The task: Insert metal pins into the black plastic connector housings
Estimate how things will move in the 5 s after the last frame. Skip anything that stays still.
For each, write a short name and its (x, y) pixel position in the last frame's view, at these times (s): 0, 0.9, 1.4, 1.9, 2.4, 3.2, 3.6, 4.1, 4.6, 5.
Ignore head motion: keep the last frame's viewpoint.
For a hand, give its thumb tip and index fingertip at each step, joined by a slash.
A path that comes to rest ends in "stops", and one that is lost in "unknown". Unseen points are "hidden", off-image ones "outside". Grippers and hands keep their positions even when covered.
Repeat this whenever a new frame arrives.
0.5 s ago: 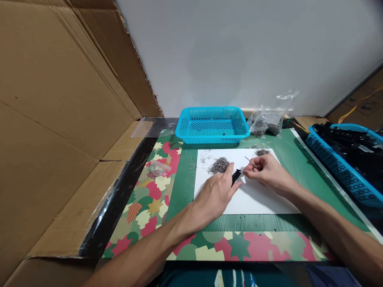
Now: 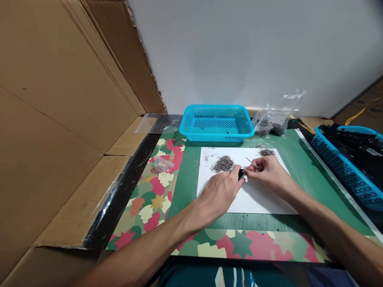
black plastic connector housing: (241, 174) (239, 175) (237, 174) (239, 174) (239, 175) (228, 162) (230, 156) (230, 153) (213, 141) (216, 143)
thin metal rod tool: (250, 162) (250, 161) (265, 148) (254, 155) (254, 157) (257, 162) (252, 168) (259, 168) (243, 175) (234, 183)
left hand: (242, 180)/(239, 172) (241, 180)/(239, 175) (238, 179)/(238, 174) (239, 180)/(237, 177) (242, 178)/(240, 175) (235, 163)/(233, 154) (231, 157)/(230, 145) (235, 158)/(235, 159) (221, 145)/(220, 149) (223, 148)/(223, 155)
right hand: (247, 173)/(252, 177) (241, 169)/(247, 177) (257, 148)/(245, 160) (243, 157)/(247, 173) (244, 159)/(245, 172) (259, 159)/(260, 164) (258, 165)/(260, 170) (256, 167)/(256, 170) (241, 172)/(237, 174) (234, 181)/(228, 182)

